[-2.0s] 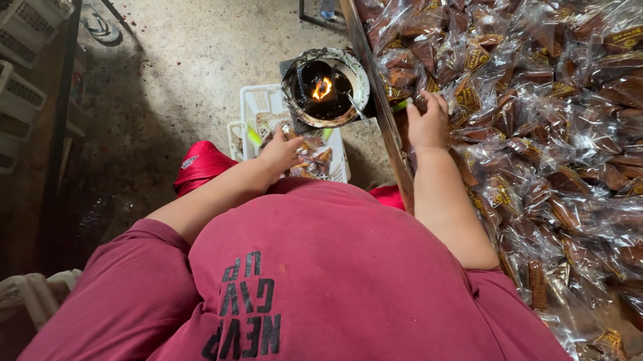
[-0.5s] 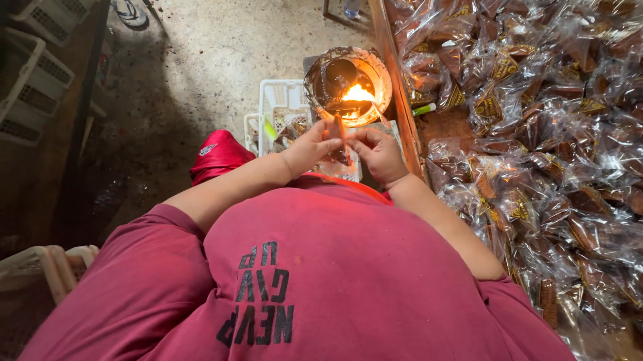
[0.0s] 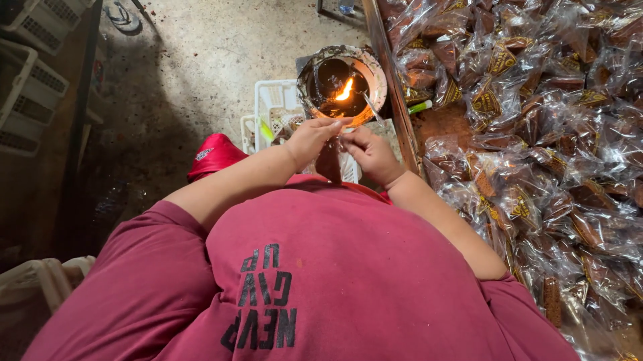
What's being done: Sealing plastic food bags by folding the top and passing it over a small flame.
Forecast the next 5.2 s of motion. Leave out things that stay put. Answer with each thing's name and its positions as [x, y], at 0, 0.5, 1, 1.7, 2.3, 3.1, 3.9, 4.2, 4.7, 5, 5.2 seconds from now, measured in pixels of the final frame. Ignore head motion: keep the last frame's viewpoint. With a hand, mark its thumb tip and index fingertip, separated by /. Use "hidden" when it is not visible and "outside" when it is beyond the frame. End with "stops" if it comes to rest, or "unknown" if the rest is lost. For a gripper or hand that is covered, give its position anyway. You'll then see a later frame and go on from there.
clear bag with brown triangular food: [332, 155] [329, 151] [333, 140] [337, 145] [337, 144] [343, 144] [325, 152] hidden hidden hidden hidden
left hand: [343, 121]/[348, 119] [332, 123]/[344, 145] [330, 135]/[325, 129] [336, 152]/[333, 125] [347, 148]/[343, 147] [346, 153]/[346, 141] [324, 141]/[314, 127] [325, 142]/[321, 133] [332, 138]/[331, 129] [330, 154]/[317, 113] [330, 148]/[321, 112]
right hand: [346, 142]/[339, 137] [345, 146]/[351, 136] [370, 126]/[377, 102] [356, 130]/[359, 141] [393, 108]/[385, 109] [361, 125]/[362, 126] [462, 107]/[498, 88] [444, 113]/[471, 111] [339, 151]/[353, 114] [359, 131]/[360, 132] [358, 132]/[357, 135]

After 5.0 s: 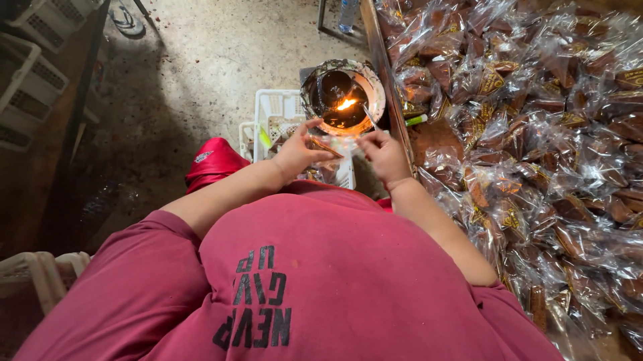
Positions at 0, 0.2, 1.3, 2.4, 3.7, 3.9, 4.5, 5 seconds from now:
left hand: [331, 160]/[319, 122] [331, 155]/[323, 121] [324, 139]/[317, 139] [335, 136]/[335, 145] [280, 144]/[261, 134] [264, 162]/[255, 147] [233, 157]/[220, 144] [233, 156]/[219, 143]
right hand: [359, 140]/[360, 141] [358, 141]/[357, 144] [351, 144]/[351, 146] [394, 120]/[380, 121] [356, 140]/[356, 146] [378, 132]/[375, 131] [538, 169]/[578, 170] [488, 134]/[504, 117]

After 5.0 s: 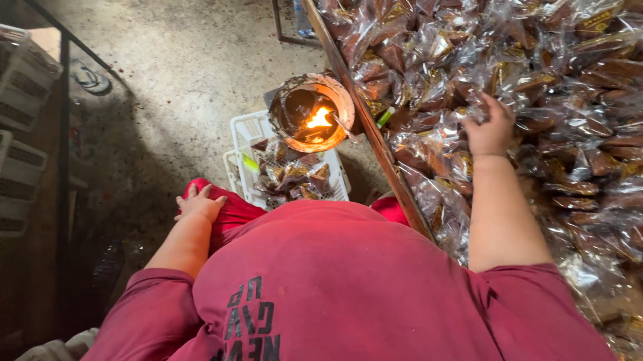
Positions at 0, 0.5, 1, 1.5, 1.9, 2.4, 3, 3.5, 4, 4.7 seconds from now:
clear bag with brown triangular food: hidden [517, 76] [316, 142] [314, 159] [321, 164] [317, 170] [327, 174] [326, 173] [323, 162] [331, 164]
left hand: [224, 196]/[208, 185] [224, 182]/[206, 168] [316, 159]/[305, 147] [312, 166]/[302, 155] [314, 163]/[311, 157] [315, 170]/[309, 161] [320, 173]/[315, 171] [337, 192]/[324, 165] [331, 170]/[331, 170] [331, 178]/[328, 164]
right hand: [466, 118]/[478, 97] [541, 73]/[547, 81] [364, 129]/[359, 129] [344, 152]/[344, 150] [340, 160]/[343, 161] [339, 154]/[338, 156] [341, 152]/[334, 136] [344, 152]/[346, 152] [369, 125]/[365, 120] [344, 150]/[342, 150]

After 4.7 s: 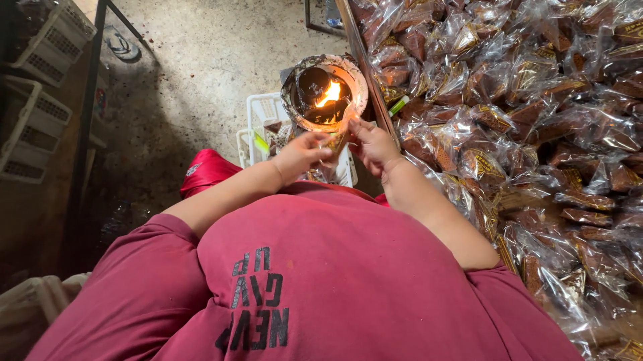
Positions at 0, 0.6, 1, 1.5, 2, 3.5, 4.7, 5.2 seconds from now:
clear bag with brown triangular food: [335, 143] [318, 160] hidden hidden hidden hidden hidden hidden
clear bag with brown triangular food: hidden hidden [393, 100] [318, 133] [319, 138] [331, 152] [320, 141] [315, 161]
left hand: [332, 155]/[331, 141] [310, 146]/[293, 135] [314, 137]/[319, 143] [308, 134]/[309, 119] [310, 139]/[302, 118] [336, 173]/[332, 155] [323, 143]/[314, 121] [314, 146]/[302, 140]
right hand: [346, 125]/[344, 126] [394, 120]/[406, 103] [402, 101]/[401, 103] [359, 116]/[353, 125] [328, 136]/[329, 138] [347, 123]/[344, 118] [337, 135]/[340, 138] [408, 110]/[421, 97]

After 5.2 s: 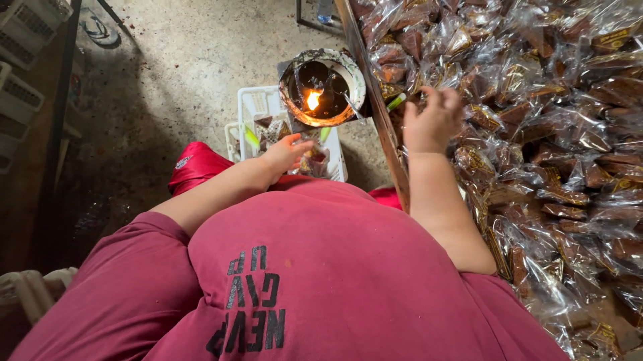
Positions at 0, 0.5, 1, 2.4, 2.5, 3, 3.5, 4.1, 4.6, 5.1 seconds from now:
clear bag with brown triangular food: hidden [403, 112] [313, 135] [320, 145] [318, 140] [326, 147] [314, 135] [334, 144] [316, 148] hidden
left hand: [313, 140]/[298, 135] [316, 137]/[319, 135] [316, 130]/[309, 126] [309, 129]/[305, 130] [305, 128]/[301, 126] [333, 163]/[331, 150] [318, 122]/[322, 135] [336, 160]/[336, 146] [318, 143]/[309, 134] [323, 147]/[317, 131]
right hand: [406, 108]/[419, 96] [409, 100]/[413, 101] [340, 134]/[340, 138] [340, 144]/[343, 140] [341, 135]/[344, 135] [342, 128]/[344, 116] [373, 111]/[365, 110] [345, 123]/[344, 123] [369, 120]/[373, 123] [386, 111]/[384, 107]

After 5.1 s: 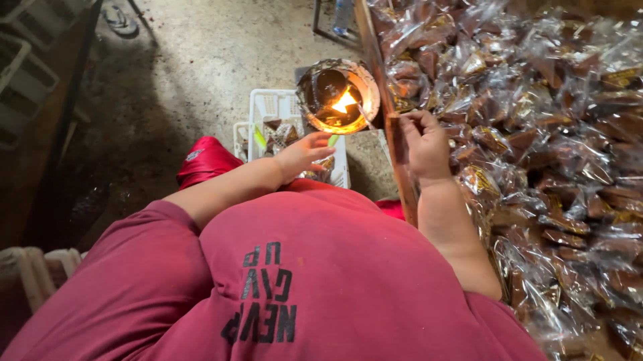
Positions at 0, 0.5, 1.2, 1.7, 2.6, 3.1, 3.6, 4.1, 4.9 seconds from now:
clear bag with brown triangular food: [399, 135] [336, 157] [330, 148] [340, 155] [339, 149] [338, 158] hidden hidden hidden
clear bag with brown triangular food: hidden [439, 149] [439, 149] [439, 149] [439, 149] [439, 149] [421, 138] [337, 144] [326, 138]
left hand: [334, 152]/[328, 135] [341, 155]/[337, 142] [327, 143]/[322, 132] [345, 172]/[341, 153] [342, 164]/[341, 157] [339, 154]/[334, 129] [326, 152]/[321, 142] [342, 151]/[343, 137] [333, 140]/[326, 133]
right hand: [400, 122]/[399, 118] [357, 141]/[364, 118] [357, 141]/[355, 142] [355, 137]/[353, 135] [356, 138]/[356, 136] [350, 148]/[353, 155] [414, 142]/[428, 134] [346, 146]/[347, 132] [352, 141]/[349, 142]

